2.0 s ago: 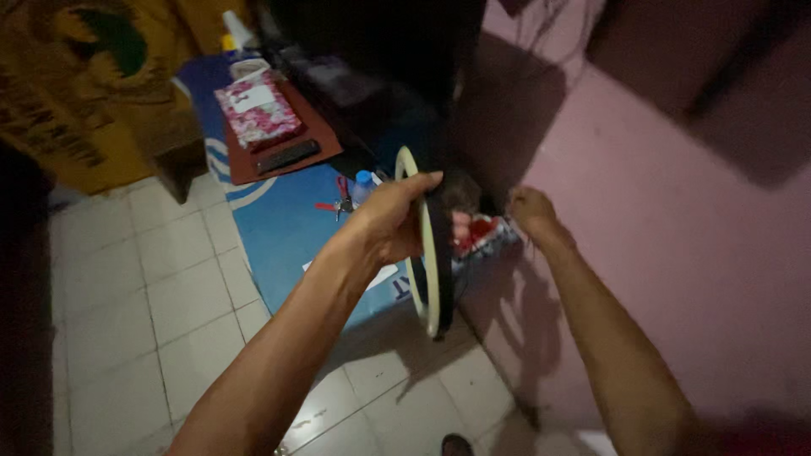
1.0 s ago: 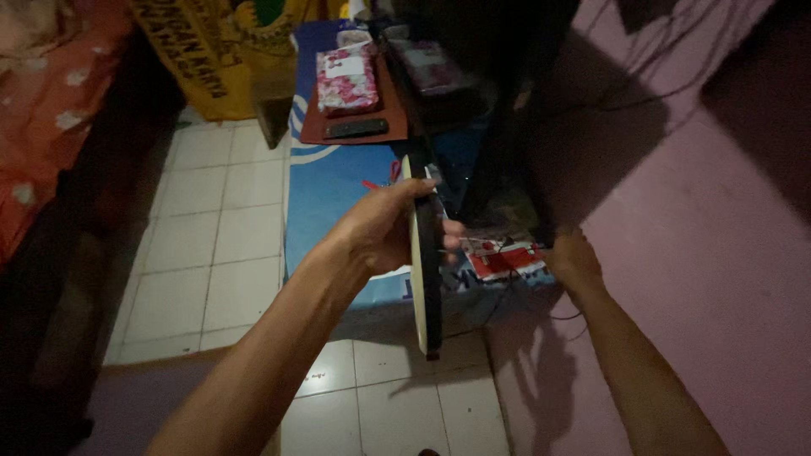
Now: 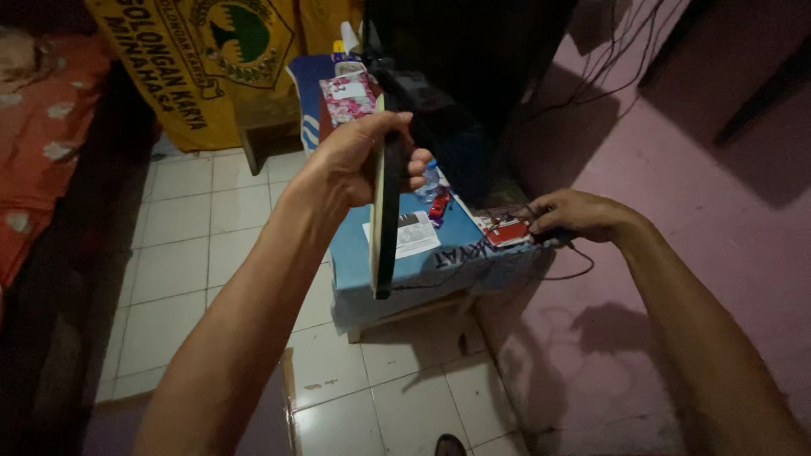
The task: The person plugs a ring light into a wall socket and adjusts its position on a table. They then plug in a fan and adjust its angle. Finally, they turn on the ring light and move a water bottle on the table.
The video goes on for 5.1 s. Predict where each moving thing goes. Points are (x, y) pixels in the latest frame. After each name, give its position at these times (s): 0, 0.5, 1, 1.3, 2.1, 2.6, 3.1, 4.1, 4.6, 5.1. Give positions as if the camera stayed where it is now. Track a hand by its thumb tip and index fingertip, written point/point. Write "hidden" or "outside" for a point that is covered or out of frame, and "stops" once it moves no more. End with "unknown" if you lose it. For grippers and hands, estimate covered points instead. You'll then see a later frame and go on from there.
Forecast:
ring light: (384, 199) (370, 209) (404, 206) (383, 193) (389, 152) (417, 161) (443, 156) (466, 128) (464, 139) (439, 154)
black power adapter with cord: (553, 233) (496, 209) (472, 200) (487, 152) (483, 96) (475, 157) (491, 162) hidden hidden hidden
small water bottle with blue cap: (430, 181) (430, 181) (430, 181) (430, 181) (430, 181) (430, 181) (430, 181) (430, 181) (434, 180) (413, 205)
left hand: (403, 114)/(407, 138) (396, 135)/(395, 155) (409, 135)/(429, 156) (389, 116)/(402, 126) (405, 85)/(408, 99) (437, 102)/(436, 118) (453, 96)/(456, 114) (397, 127)/(399, 136) (435, 181)/(427, 168) (414, 194)/(409, 184)
right hand: (532, 228)/(522, 225) (496, 175)/(474, 192) (460, 188)/(437, 176) (472, 133)/(450, 122) (480, 111)/(478, 89) (478, 160)/(473, 146) (499, 166)/(485, 156) (473, 117)/(485, 128) (469, 125)/(484, 137) (445, 140)/(459, 153)

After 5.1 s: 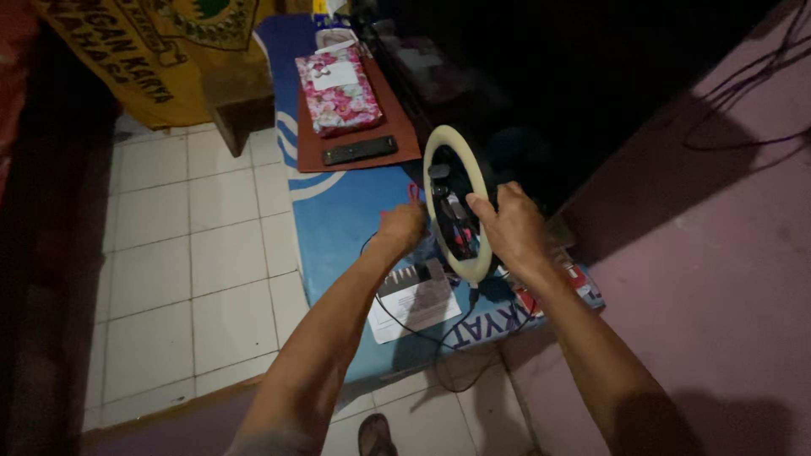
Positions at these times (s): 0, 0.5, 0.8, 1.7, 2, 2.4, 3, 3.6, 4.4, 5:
black power adapter with cord: hidden hidden hidden (564, 225) (655, 182) outside outside outside outside (449, 5)
left hand: (424, 229)/(417, 215) (428, 234)/(422, 214) (429, 236)/(428, 212) (444, 204)/(432, 189) (506, 138)/(491, 109) outside outside outside outside (459, 30)/outside
right hand: (472, 195)/(491, 207) (471, 197)/(494, 199) (472, 213)/(508, 176) (552, 231)/(561, 204) (636, 210)/(640, 162) outside outside outside (476, 64)/(456, 66) (560, 50)/(549, 56)

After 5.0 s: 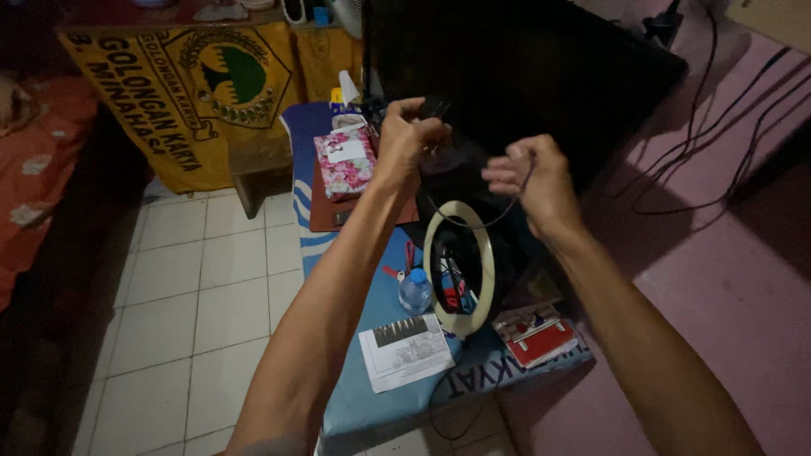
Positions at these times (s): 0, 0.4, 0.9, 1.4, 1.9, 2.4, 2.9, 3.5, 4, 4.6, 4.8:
ring light: (460, 267) (460, 267) (460, 267) (453, 268) (452, 276) (452, 277) (455, 258) (454, 261) (463, 272) (451, 257) (466, 251)
black power adapter with cord: (435, 111) (443, 164) (441, 160) (448, 169) (451, 149) hidden hidden hidden (520, 125) (512, 141) (528, 136)
left hand: (442, 129)/(423, 103) (440, 150)/(451, 158) (439, 140)/(446, 147) (448, 150)/(456, 154) (463, 147)/(445, 137) (502, 170)/(507, 165) (511, 127)/(513, 121) (515, 125)/(517, 114) (544, 143)/(542, 124) (538, 160)/(538, 141) (536, 162)/(535, 118)
right hand: (517, 144)/(510, 147) (493, 145)/(486, 141) (471, 209)/(485, 177) (471, 230)/(466, 207) (462, 246)/(465, 217) (458, 238)/(469, 219) (462, 225)/(472, 210) (474, 224)/(479, 219) (492, 266)/(496, 258) (497, 277)/(493, 275) (508, 281)/(502, 275)

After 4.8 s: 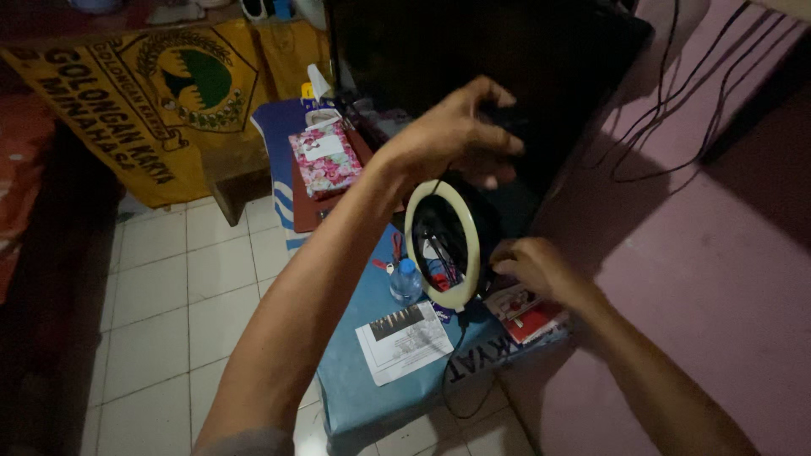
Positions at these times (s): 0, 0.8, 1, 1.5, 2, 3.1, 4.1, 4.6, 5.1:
black power adapter with cord: (502, 119) outside outside outside outside outside hidden hidden hidden
left hand: (512, 145)/(507, 101) outside outside outside outside outside outside (401, 181)/(396, 166) (414, 271)/(404, 256)
right hand: (497, 265)/(491, 260) (595, 144)/(593, 130) (616, 68)/(614, 50) outside outside outside (582, 30)/(580, 12) (485, 255)/(492, 235) (471, 276)/(484, 277)

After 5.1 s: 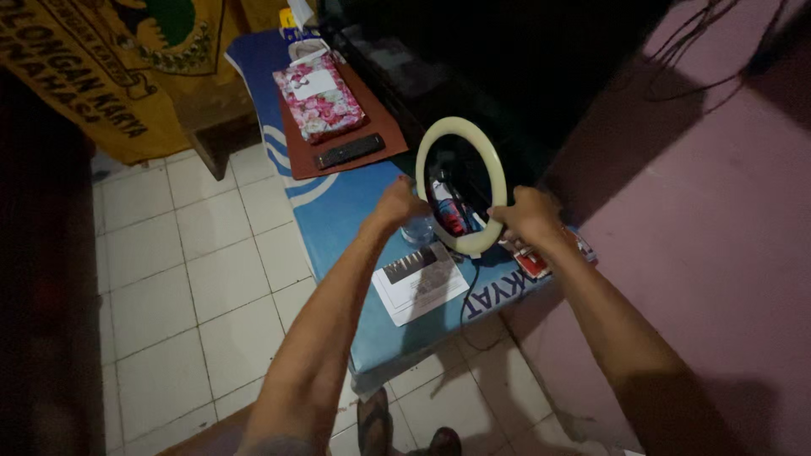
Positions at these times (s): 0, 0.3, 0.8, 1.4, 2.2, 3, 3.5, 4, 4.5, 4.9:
ring light: (461, 185) (459, 184) (460, 192) (460, 189) (460, 188) (450, 193) (438, 199) (442, 197) (452, 187) (462, 191)
small water bottle with blue cap: (417, 227) (421, 236) (423, 228) (429, 220) (448, 215) stops
left hand: (427, 210)/(415, 196) (431, 230)/(417, 203) (427, 219)/(415, 204) (439, 229)/(417, 201) (481, 162)/(461, 127) (457, 166)/(438, 129) (441, 165)/(424, 131) (441, 156)/(421, 126) (456, 143)/(433, 112) (467, 143)/(445, 114)
right hand: (492, 211)/(504, 212) (490, 206)/(504, 205) (482, 209)/(500, 205) (484, 204)/(500, 201) (486, 213)/(489, 195) (512, 254)/(503, 250) (490, 277)/(491, 259) (477, 271)/(489, 265) (503, 263)/(503, 268) (535, 250)/(535, 247)

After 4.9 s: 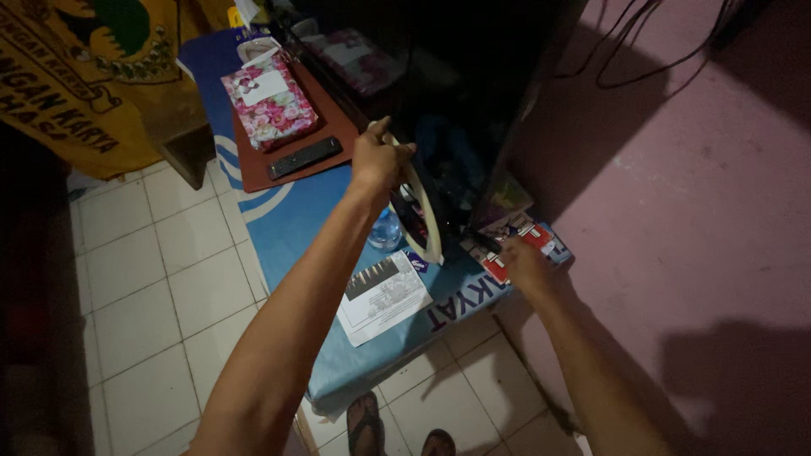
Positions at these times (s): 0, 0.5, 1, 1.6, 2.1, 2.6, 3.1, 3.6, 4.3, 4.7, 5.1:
left hand: (410, 147)/(386, 115) (409, 148)/(385, 118) (415, 144)/(393, 113) (423, 134)/(412, 112) (437, 140)/(407, 105) (433, 137)/(401, 103) (435, 144)/(404, 102) (437, 138)/(391, 103) (399, 197)/(383, 186) (349, 221)/(336, 222) (355, 278)/(340, 277)
right hand: (505, 252)/(505, 249) (501, 297)/(484, 266) (490, 263)/(494, 248) (469, 269)/(481, 275) (471, 278)/(470, 268) (452, 277)/(463, 276) (460, 271)/(462, 275) (456, 243)/(473, 226) (452, 223)/(465, 220) (451, 220)/(465, 226) (452, 220)/(465, 228)

